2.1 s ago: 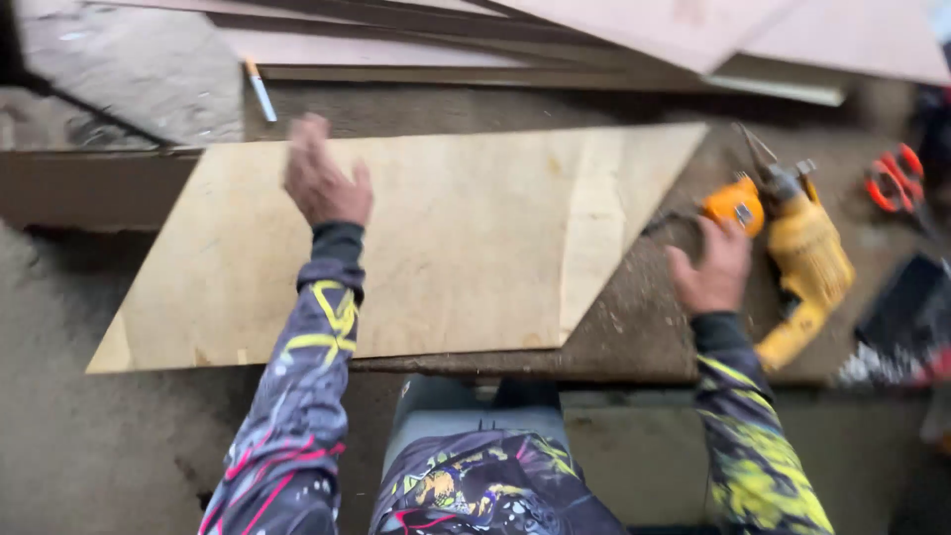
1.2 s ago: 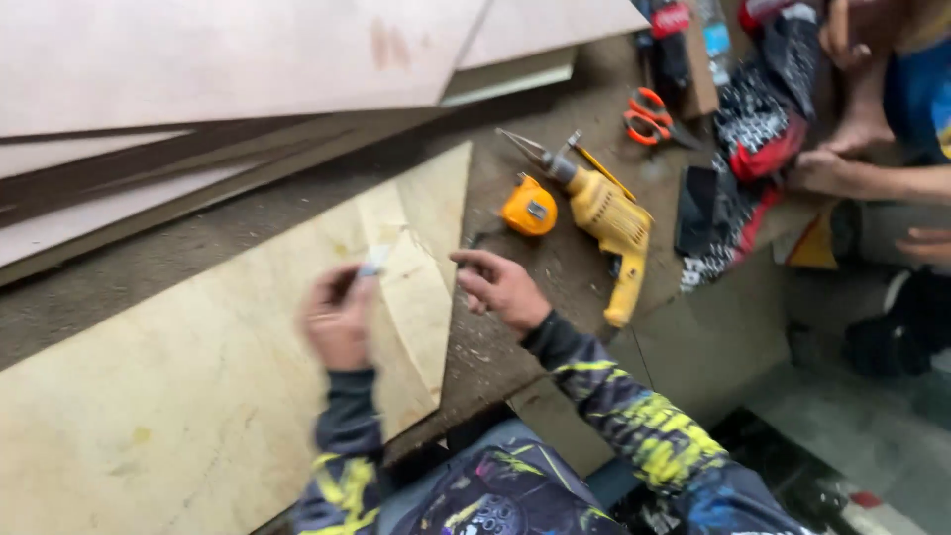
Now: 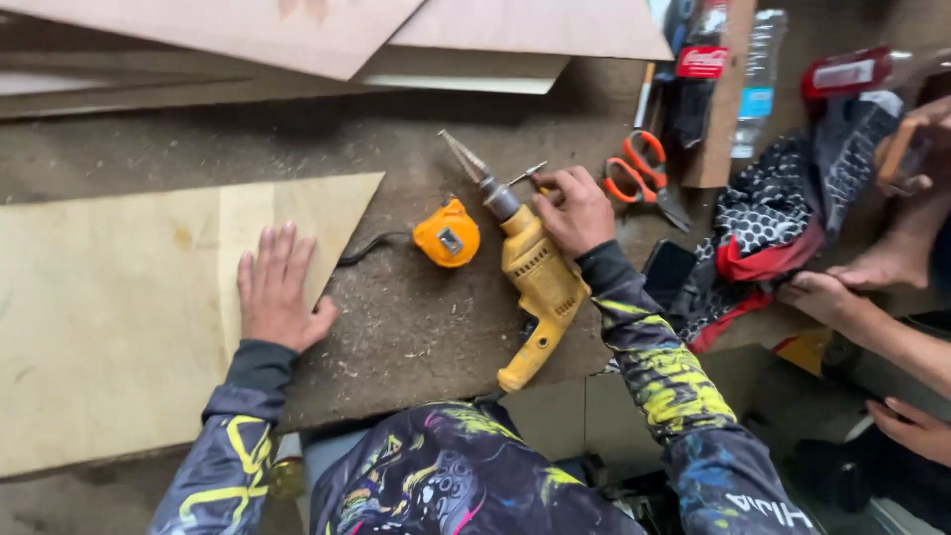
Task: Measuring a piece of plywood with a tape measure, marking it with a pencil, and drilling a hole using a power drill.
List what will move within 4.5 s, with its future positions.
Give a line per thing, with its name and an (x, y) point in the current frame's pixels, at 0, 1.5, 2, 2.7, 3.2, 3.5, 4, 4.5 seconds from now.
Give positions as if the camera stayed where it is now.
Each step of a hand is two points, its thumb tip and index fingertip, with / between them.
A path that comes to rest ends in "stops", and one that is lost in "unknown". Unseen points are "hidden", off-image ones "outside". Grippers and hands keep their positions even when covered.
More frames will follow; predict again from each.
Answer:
orange tape measure: (447, 236) (346, 312) (308, 377) (318, 361) (318, 362) (319, 363) (318, 361) (318, 416)
yellow pencil: (545, 192) (394, 183) (376, 152) (321, 220) (331, 200) (330, 199) (330, 200) (303, 200)
left hand: (322, 302)/(309, 242) (371, 302)/(334, 236) (289, 300)/(294, 332) (297, 297)/(293, 319) (296, 296)/(293, 324) (296, 296)/(291, 322) (297, 295)/(293, 321) (316, 346)/(326, 346)
right hand: (532, 197)/(540, 185) (391, 225)/(387, 207) (375, 179)/(374, 172) (306, 246)/(305, 241) (320, 244)/(328, 238) (321, 243)/(328, 237) (319, 244)/(326, 237) (288, 240)/(303, 228)

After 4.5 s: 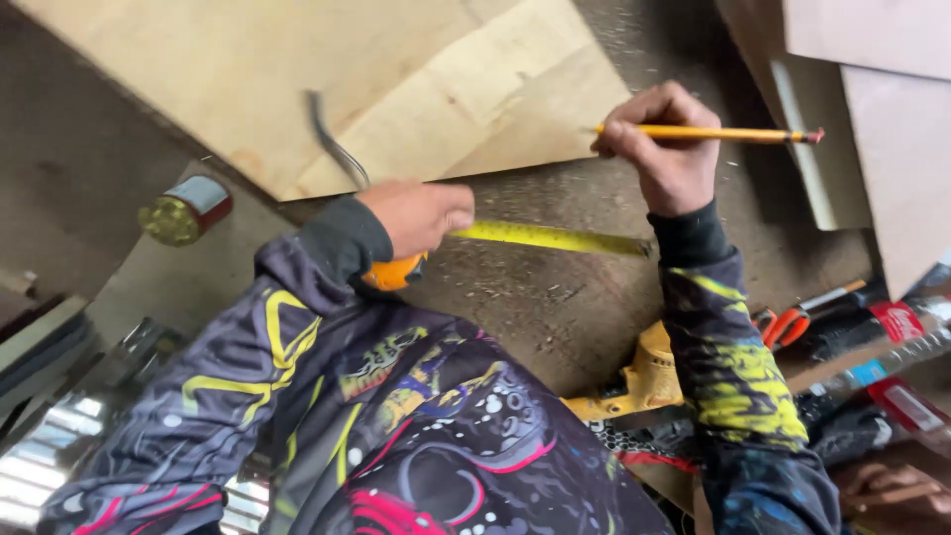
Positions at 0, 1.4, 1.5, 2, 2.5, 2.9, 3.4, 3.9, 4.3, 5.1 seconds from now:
orange tape measure: (392, 269) (199, 268) (196, 267) (214, 271) (208, 270) (199, 267) (202, 267) (161, 150) outside outside
yellow pencil: (704, 134) (374, 163) (372, 162) (417, 175) (448, 185) (443, 185) (443, 187) (488, 225) (397, 275) (368, 259)
left hand: (465, 216)/(460, 220) (249, 207)/(247, 236) (261, 204)/(246, 236) (270, 208)/(266, 238) (263, 209)/(272, 234) (261, 205)/(273, 233) (267, 205)/(275, 232) (283, 167)/(256, 165) (334, 122)/(298, 79) (340, 118)/(293, 47)
right hand: (599, 125)/(620, 130) (310, 179)/(335, 180) (309, 178)/(336, 179) (352, 179)/(367, 171) (381, 184)/(386, 175) (380, 185)/(382, 178) (381, 183)/(383, 181) (413, 191)/(430, 194) (379, 205)/(386, 212) (360, 193)/(357, 201)

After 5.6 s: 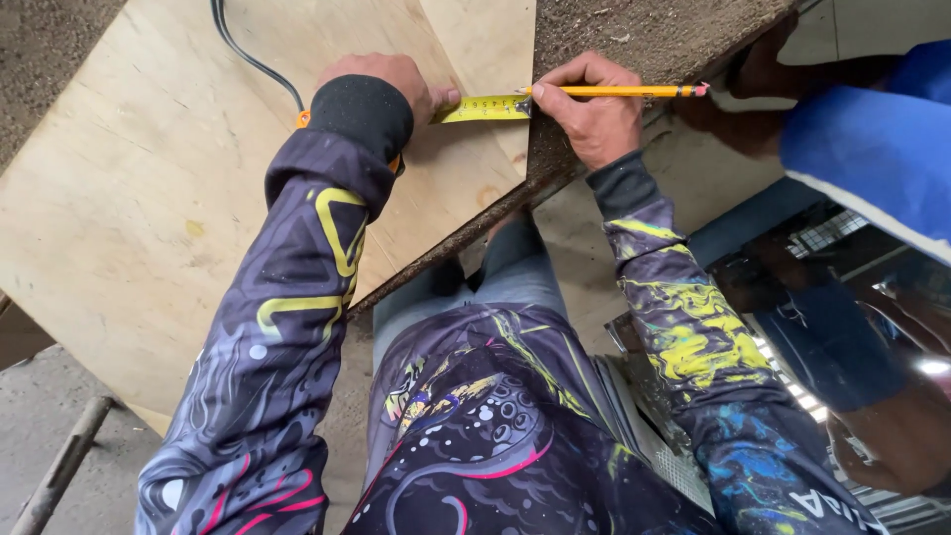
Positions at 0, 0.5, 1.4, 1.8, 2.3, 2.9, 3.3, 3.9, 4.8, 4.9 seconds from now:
orange tape measure: (306, 122) (304, 122) (303, 117) (301, 112) (297, 112) (359, 74) outside outside outside outside
yellow pencil: (612, 91) (604, 98) (610, 86) (611, 90) (605, 96) outside outside outside outside outside
left hand: (462, 89)/(397, 117) (461, 91)/(397, 116) (462, 89)/(398, 112) (461, 87)/(398, 106) (462, 88)/(395, 107) outside outside outside outside outside
right hand: (535, 83)/(543, 88) (531, 88)/(538, 90) (533, 80)/(542, 79) (534, 89)/(541, 87) (531, 87)/(537, 88) outside outside outside outside outside

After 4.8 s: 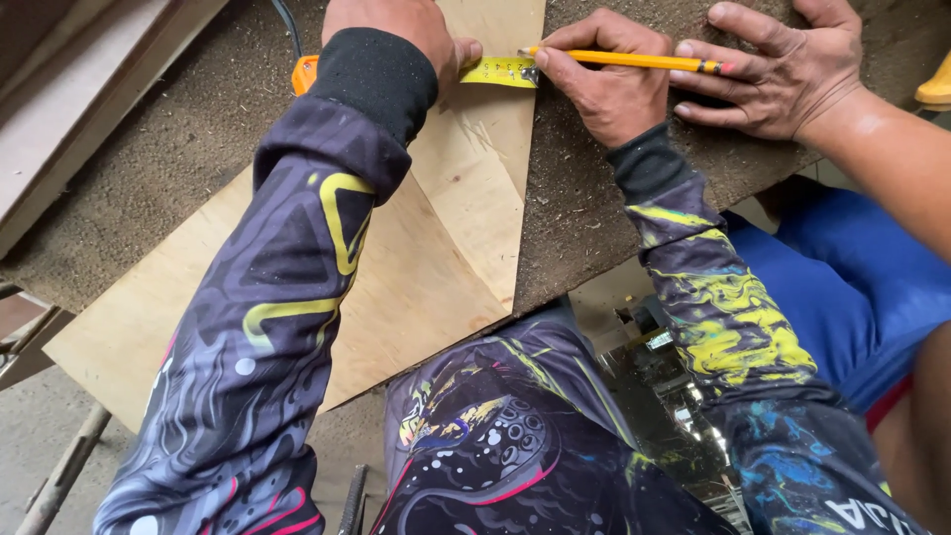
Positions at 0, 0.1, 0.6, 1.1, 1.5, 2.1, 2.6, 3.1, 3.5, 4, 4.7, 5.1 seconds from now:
orange tape measure: (306, 76) (307, 70) (301, 66) (341, 194) (192, 136) stops
yellow pencil: (627, 59) (631, 57) (633, 59) outside outside stops
yellow power drill: (936, 85) (936, 85) (936, 85) (936, 85) (936, 85) outside outside (793, 182) (762, 177) (735, 176) (720, 197) (734, 190)
left hand: (483, 45)/(414, 65) (484, 46)/(414, 62) (499, 63)/(416, 62) (437, 107)/(384, 88) (354, 125)/(287, 43) (562, 91)/(469, 5) (556, 75)/outside (554, 77)/(482, 16) (548, 75)/(477, 15) (536, 88)/(470, 16) (512, 91)/(458, 16) (506, 93)/(459, 15)
right hand: (540, 45)/(546, 48) (540, 47)/(546, 49) (538, 47)/(549, 50) outside/(631, 30) (769, 3)/outside outside outside/(935, 45) outside outside outside/(896, 82) (844, 343)/(872, 106) (902, 355)/(893, 88)

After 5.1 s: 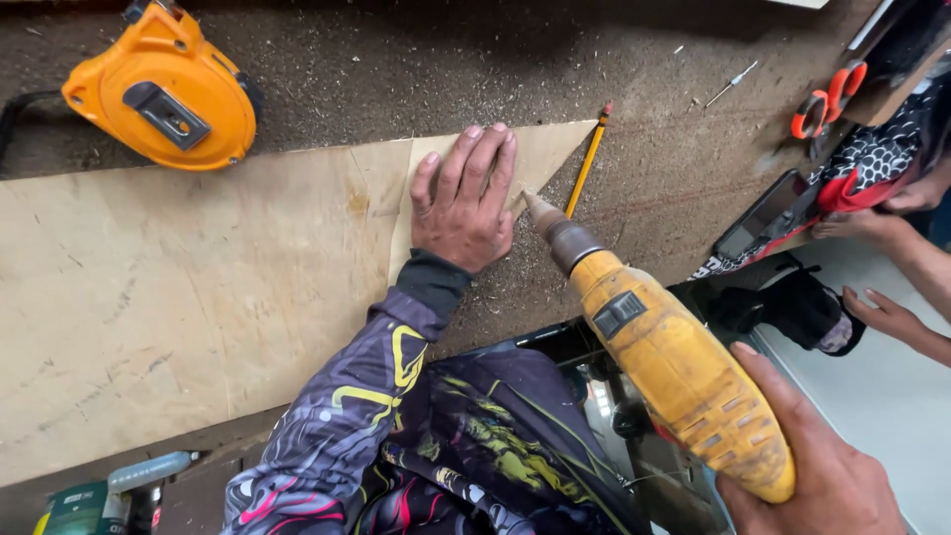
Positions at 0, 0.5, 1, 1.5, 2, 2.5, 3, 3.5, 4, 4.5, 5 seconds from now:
yellow power drill: (669, 360) (666, 359) (657, 354) (646, 346) (663, 350) (823, 409) (599, 504) (516, 513) (507, 512) (508, 510) (509, 504)
left hand: (505, 202)/(509, 135) (527, 190)/(510, 136) (511, 190)/(510, 133) (517, 198)/(507, 136) (523, 203)/(509, 130) (467, 343)/(459, 265) (414, 337)/(378, 275) (420, 323)/(395, 269) (413, 321)/(393, 270) stops
right hand: (736, 477)/(751, 341) (717, 459)/(739, 341) (723, 461)/(731, 338) (737, 467)/(713, 336) (772, 472)/(738, 339) (808, 526)/(795, 471) outside/(655, 516) outside/(576, 513) outside/(564, 512) outside/(563, 507) outside/(568, 498)

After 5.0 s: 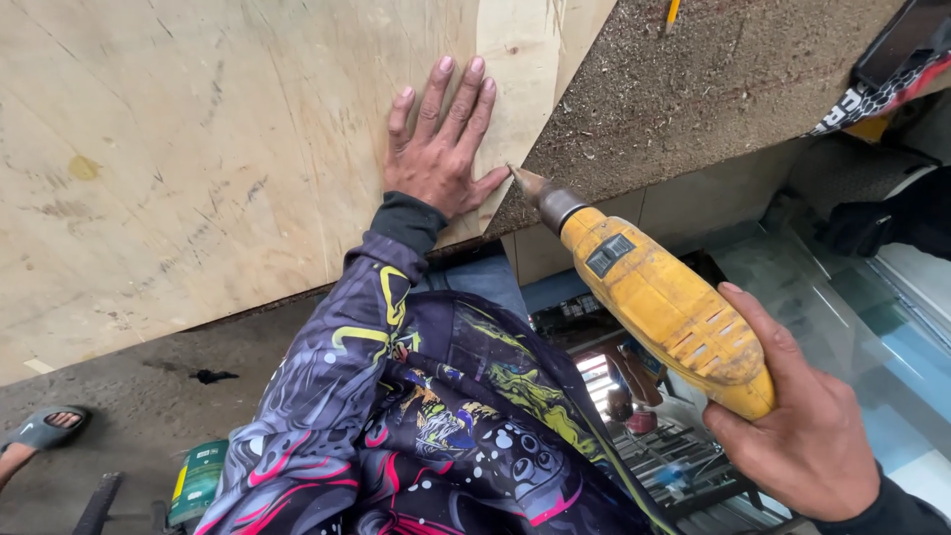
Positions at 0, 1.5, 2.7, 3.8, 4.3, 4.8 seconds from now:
angled plywood piece: (208, 156) (208, 156) (208, 156) (193, 172) outside outside
yellow power drill: (658, 302) (598, 262) outside outside stops
left hand: (507, 168)/(490, 80) (485, 178)/(485, 78) (506, 151)/(511, 76) (457, 50)/outside outside outside
right hand: (725, 413)/(732, 294) (754, 381)/(659, 276) (822, 287)/(798, 230) (580, 76)/(583, 69) unknown

